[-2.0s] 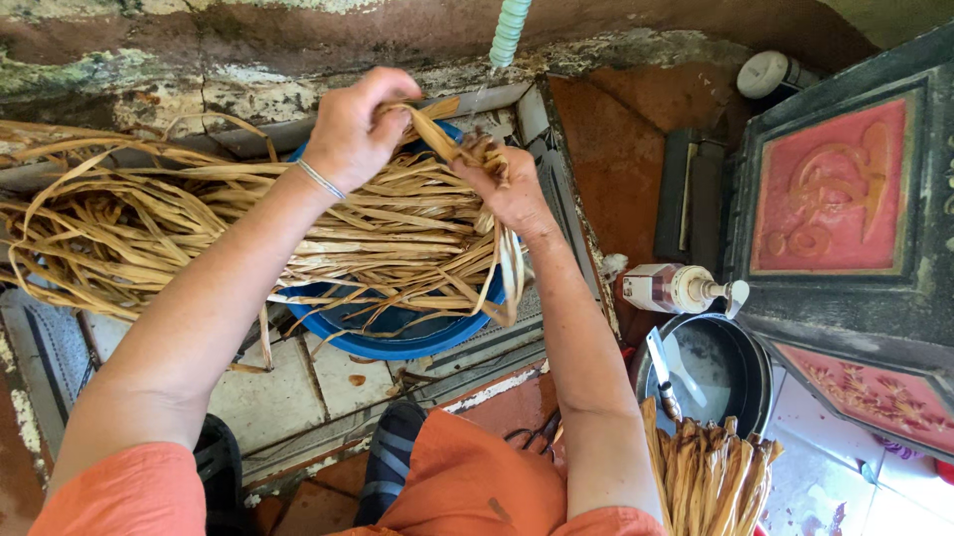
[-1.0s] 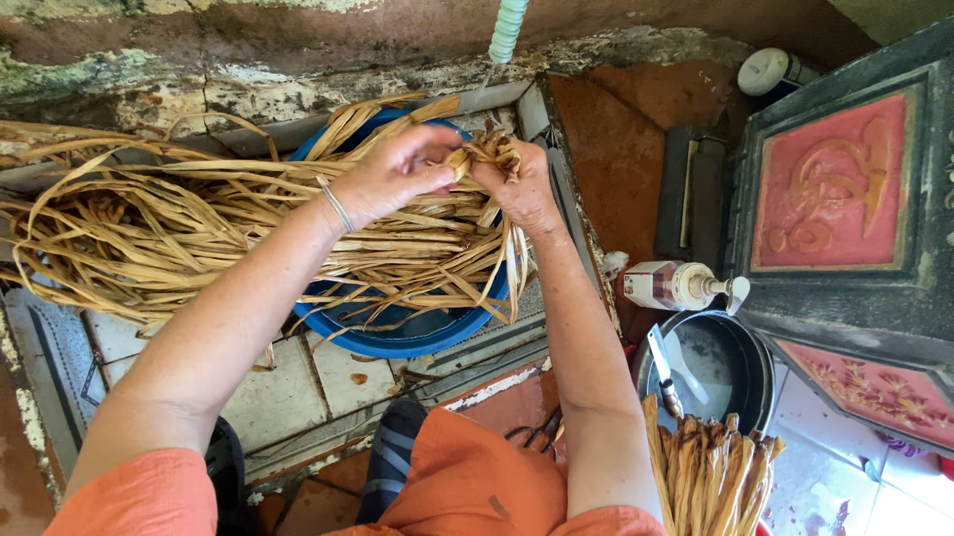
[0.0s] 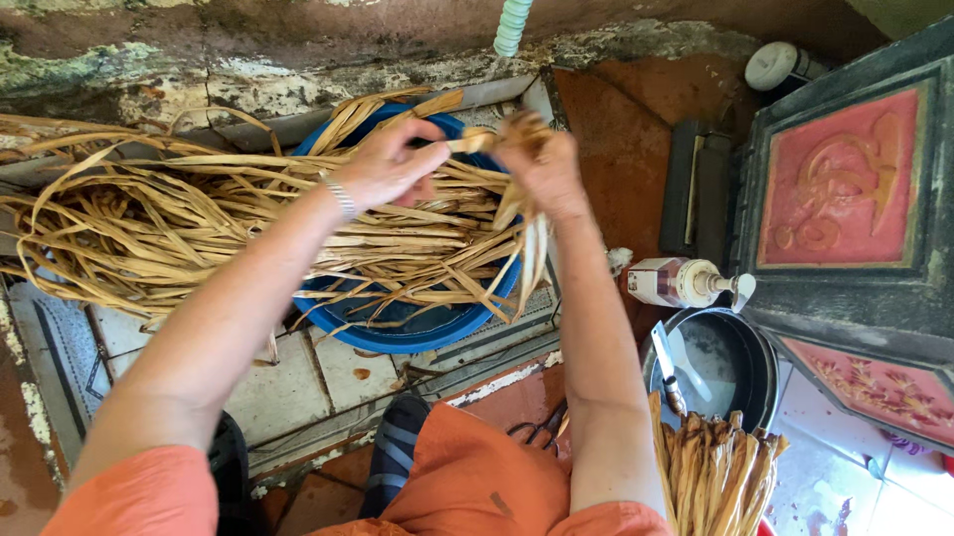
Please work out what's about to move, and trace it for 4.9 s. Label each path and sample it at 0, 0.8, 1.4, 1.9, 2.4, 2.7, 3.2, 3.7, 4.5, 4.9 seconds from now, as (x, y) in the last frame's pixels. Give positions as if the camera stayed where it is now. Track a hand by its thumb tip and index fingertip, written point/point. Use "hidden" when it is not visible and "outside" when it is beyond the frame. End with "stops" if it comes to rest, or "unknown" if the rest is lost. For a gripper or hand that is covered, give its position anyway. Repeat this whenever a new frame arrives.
small bunch of dried stalks: (525, 179) (509, 206) (519, 195) (519, 190) (472, 200) (434, 213) stops
single long dried stalk: (465, 144) (428, 144) (487, 159) (481, 165) (446, 134) (449, 164) (484, 185) (519, 205) (499, 143) (489, 96)
black metal scissors: (543, 427) (543, 427) (543, 427) (543, 427) (538, 440) (536, 446) (534, 453) (550, 437) (543, 374) (548, 420)
left hand: (438, 155)/(431, 157) (404, 155)/(408, 164) (461, 185)/(465, 181) (463, 190)/(465, 200) (423, 167)/(428, 170) (430, 181)/(431, 187) (447, 207)/(442, 222) (505, 211)/(508, 213) (491, 151)/(496, 126) (485, 103)/(489, 98)
right hand: (492, 151)/(500, 149) (490, 147)/(484, 154) (524, 123)/(525, 122) (521, 119)/(531, 119) (473, 135)/(504, 123) (505, 194)/(511, 187) (529, 453)/(544, 454) (524, 446)/(551, 443) (527, 364)/(547, 349) (539, 397)/(553, 392)

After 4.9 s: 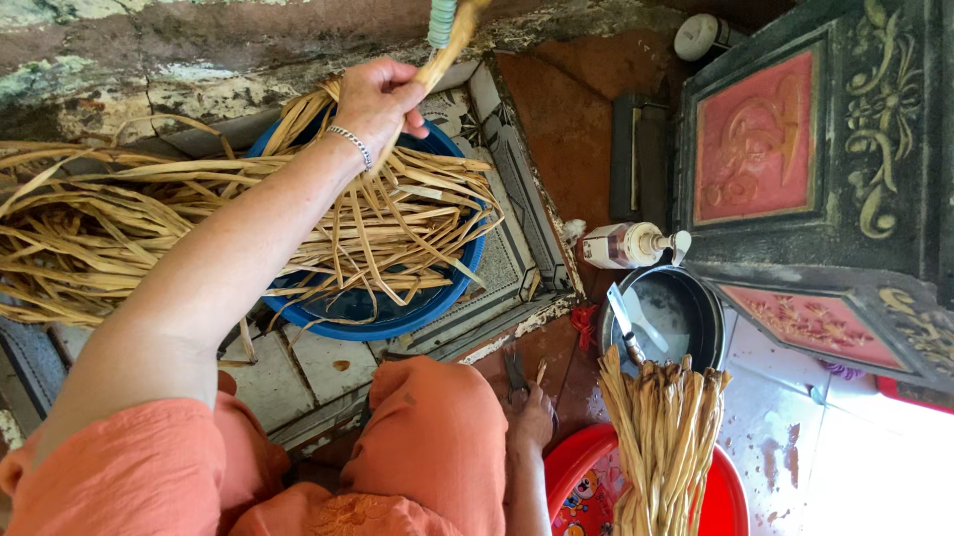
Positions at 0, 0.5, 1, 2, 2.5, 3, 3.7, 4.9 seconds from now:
small bunch of dried stalks: (370, 186) (370, 186) (370, 186) (370, 186) (370, 186) (347, 148) (331, 139) (346, 194)
single long dried stalk: (426, 77) (458, 98) (456, 105) (448, 199) (425, 195) hidden hidden hidden
left hand: (424, 85)/(427, 80) (452, 108)/(452, 114) (445, 122)/(445, 141) (268, 279)/(256, 284) (215, 324)/(205, 321) (226, 321)/(222, 317) (433, 132)/(385, 78) (401, 171)/(400, 150)
right hand: (509, 365)/(522, 359) (524, 266)/(515, 262) (496, 55)/(474, 66) (616, 94)/(600, 96) (385, 108)/(401, 114) (377, 138)/(389, 129) (422, 79)/(410, 99) (437, 57)/(429, 61)

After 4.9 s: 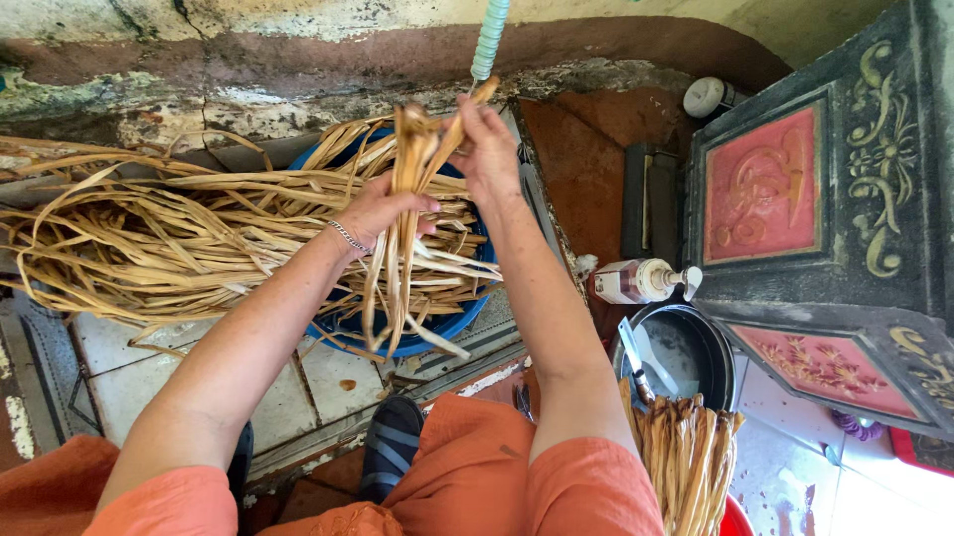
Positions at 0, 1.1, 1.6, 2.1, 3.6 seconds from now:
small bunch of dried stalks: (405, 194) (463, 219) (434, 242) (361, 203) (433, 197)
left hand: (428, 200)/(428, 182) (460, 271)/(457, 252) (432, 206)/(423, 180) (258, 226)/(262, 213) (428, 292)/(422, 230)
right hand: (470, 102)/(461, 105) (530, 90)/(524, 115) unknown

